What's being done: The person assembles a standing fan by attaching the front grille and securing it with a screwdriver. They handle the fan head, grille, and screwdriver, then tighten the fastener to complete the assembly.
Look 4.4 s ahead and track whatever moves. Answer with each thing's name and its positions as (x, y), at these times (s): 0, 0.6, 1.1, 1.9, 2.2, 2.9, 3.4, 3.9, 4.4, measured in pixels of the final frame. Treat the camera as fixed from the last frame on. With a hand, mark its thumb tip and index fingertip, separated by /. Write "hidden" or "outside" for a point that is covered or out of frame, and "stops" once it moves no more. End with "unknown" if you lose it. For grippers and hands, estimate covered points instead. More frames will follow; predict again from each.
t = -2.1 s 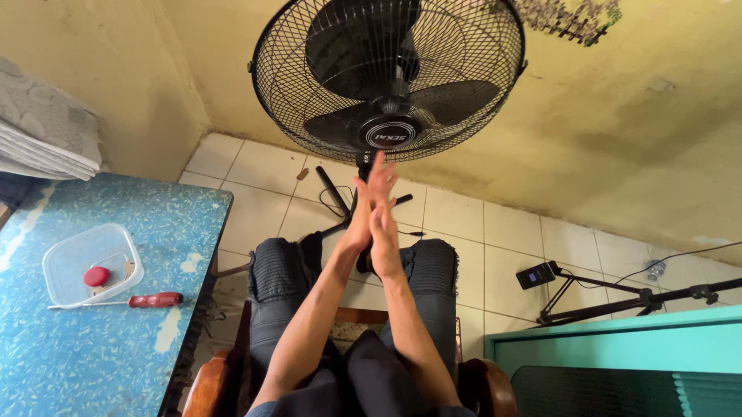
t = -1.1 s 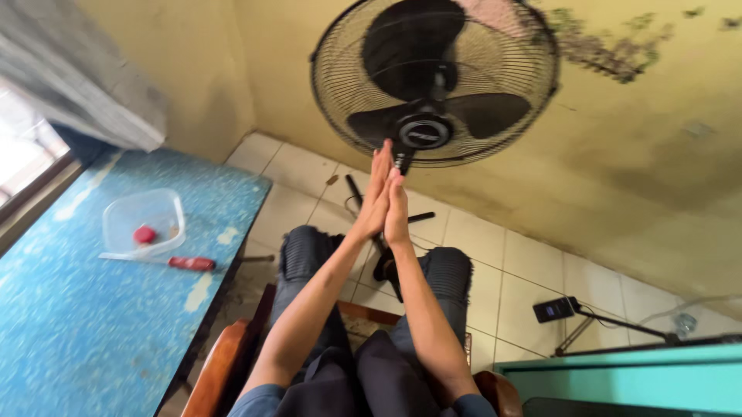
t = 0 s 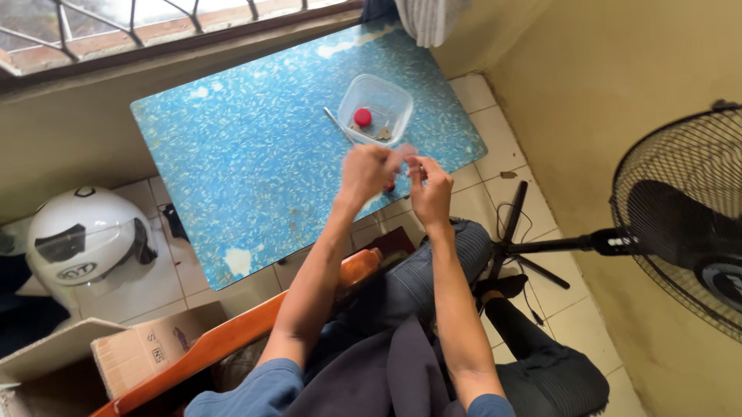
red-handled screwdriver: (350, 136) (359, 156) (366, 156) (479, 206) outside outside outside outside outside
black standing fan: (710, 237) (710, 237) (710, 237) (710, 237) (710, 237) (717, 201) (722, 201) (713, 198) (722, 194)
left hand: (402, 158)/(394, 166) (361, 150)/(350, 154) (345, 141)/(344, 151) (479, 172)/(487, 170) (722, 238)/outside outside outside outside outside
right hand: (408, 161)/(408, 158) (371, 178)/(372, 160) (383, 171)/(386, 157) (474, 197)/(473, 183) outside/(727, 266) outside outside outside outside

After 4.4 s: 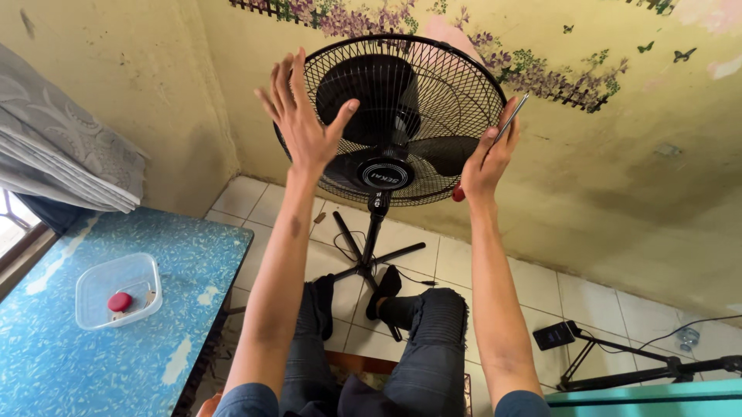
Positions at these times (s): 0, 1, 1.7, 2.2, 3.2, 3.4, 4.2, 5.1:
red-handled screwdriver: (485, 153) (484, 159) (476, 171) (471, 179) (467, 202) (457, 209) (451, 213) (442, 210)
black standing fan: (391, 130) (391, 133) (394, 126) (395, 136) (376, 137) (371, 138) (369, 140) (362, 142)
left hand: (355, 103)/(299, 57) (357, 94)/(310, 54) (374, 144)/(340, 106) (366, 162)/(349, 137) (362, 183)/(326, 150) (365, 183)/(319, 150) (370, 189)/(319, 151) (348, 175)/(307, 147)
right hand: (492, 129)/(510, 100) (492, 134)/(512, 107) (434, 145)/(461, 117) (474, 155)/(505, 131) (472, 176)/(482, 153) (462, 185)/(467, 164) (457, 189)/(473, 164) (439, 194)/(453, 169)

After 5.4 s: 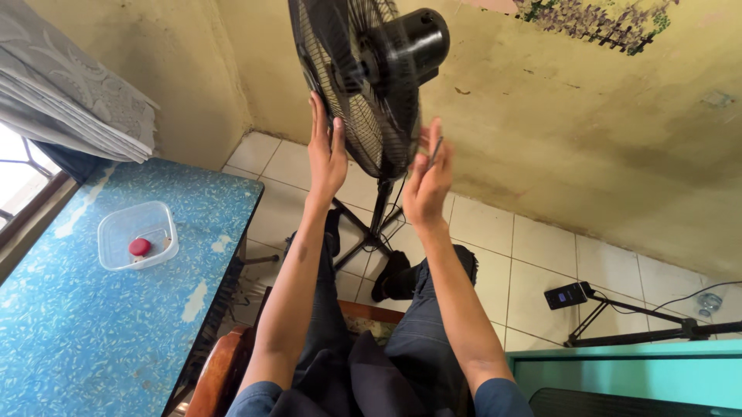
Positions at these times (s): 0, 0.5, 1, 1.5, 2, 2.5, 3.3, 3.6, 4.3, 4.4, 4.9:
red-handled screwdriver: (429, 168) (403, 189) (418, 191) (431, 145) (421, 135) (403, 177) (383, 167) (385, 161) (374, 163) (374, 162) (366, 153)
black standing fan: (371, 75) (345, 77) (346, 70) (345, 65) (346, 70) stops
left hand: (338, 120)/(314, 92) (299, 134)/(278, 106) (343, 138)/(266, 89) (323, 124)/(258, 58) (330, 133)/(261, 66) (390, 183)/(379, 166) (382, 180)/(388, 168) (384, 174)/(390, 163) (376, 174)/(381, 163) (376, 173)/(381, 162) (367, 167)/(371, 155)
right hand: (422, 153)/(437, 121) (399, 157)/(387, 144) (413, 157)/(399, 162) (408, 117)/(444, 94) (407, 102)/(430, 87) (419, 134)/(401, 145) (405, 62)/(445, 18) (395, 67)/(417, 37) (396, 66)/(417, 37) (391, 63)/(408, 30) (382, 68)/(397, 43)

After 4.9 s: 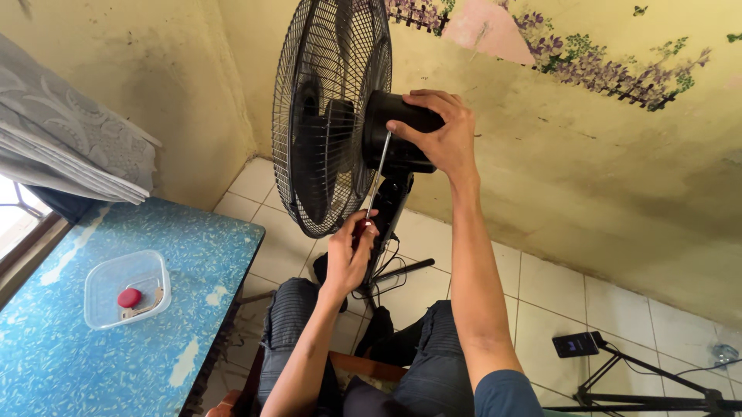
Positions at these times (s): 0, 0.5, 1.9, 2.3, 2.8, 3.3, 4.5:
red-handled screwdriver: (369, 211) (366, 209) (369, 218) (369, 220) (362, 217) (362, 222) (380, 246)
black standing fan: (356, 127) (359, 126) (398, 131) (387, 132) (382, 130) (376, 132) (374, 133)
left hand: (370, 227)/(374, 213) (364, 224)/(367, 209) (372, 230)/(374, 213) (370, 232)/(373, 215) (364, 228)/(371, 210) (363, 228)/(371, 210) (378, 259)/(378, 243)
right hand: (391, 126)/(408, 99) (396, 129)/(415, 105) (430, 156)/(455, 136) (420, 152)/(448, 124) (416, 169)/(470, 125) (408, 179)/(477, 127) (384, 225)/(380, 219)

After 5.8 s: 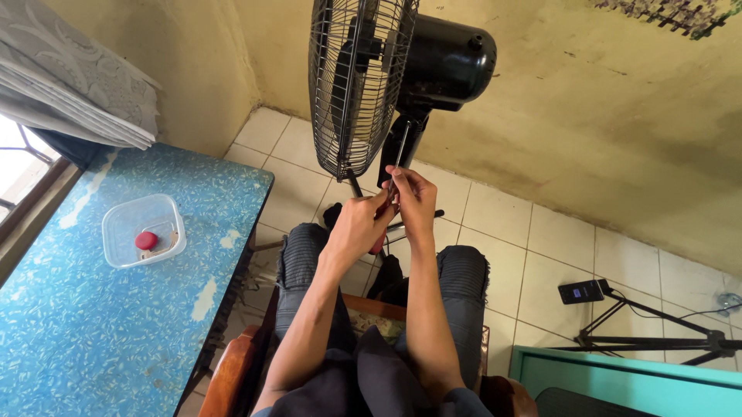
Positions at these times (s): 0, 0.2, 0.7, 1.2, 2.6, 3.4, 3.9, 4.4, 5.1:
left hand: (391, 206)/(389, 200) (391, 206)/(388, 202) (385, 189)/(394, 200) (375, 190)/(391, 204) (387, 205)/(387, 212) (392, 224)/(387, 217) (370, 209)/(387, 215) (390, 225)/(374, 204) (387, 222)/(375, 205)

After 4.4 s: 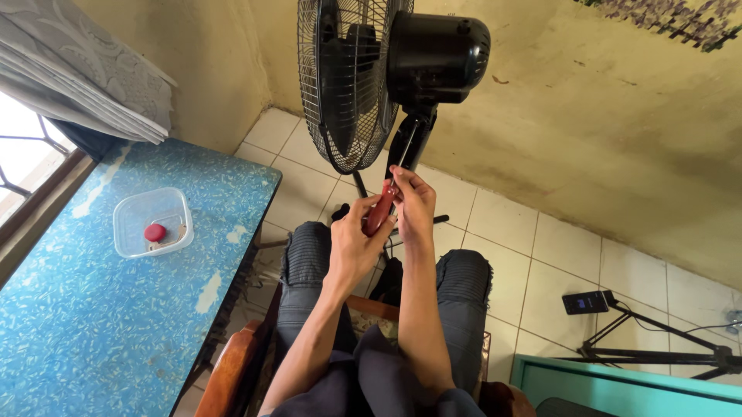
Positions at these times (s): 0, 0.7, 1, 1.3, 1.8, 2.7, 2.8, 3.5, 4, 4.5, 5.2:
left hand: (392, 219)/(377, 199) (390, 217)/(378, 200) (398, 221)/(383, 201) (389, 214)/(384, 213) (385, 207)/(375, 210) (366, 193)/(374, 208) (369, 193)/(375, 209) (378, 202)/(365, 200) (377, 210)/(361, 196) (377, 205)/(363, 193) (377, 203)/(370, 202)
right hand: (399, 172)/(392, 170) (400, 171)/(388, 171) (403, 169)/(392, 168) (401, 174)/(390, 173) (398, 173)/(387, 173) (397, 173)/(377, 172) (397, 173)/(378, 173) (387, 175)/(375, 179) (388, 168)/(377, 172) stops

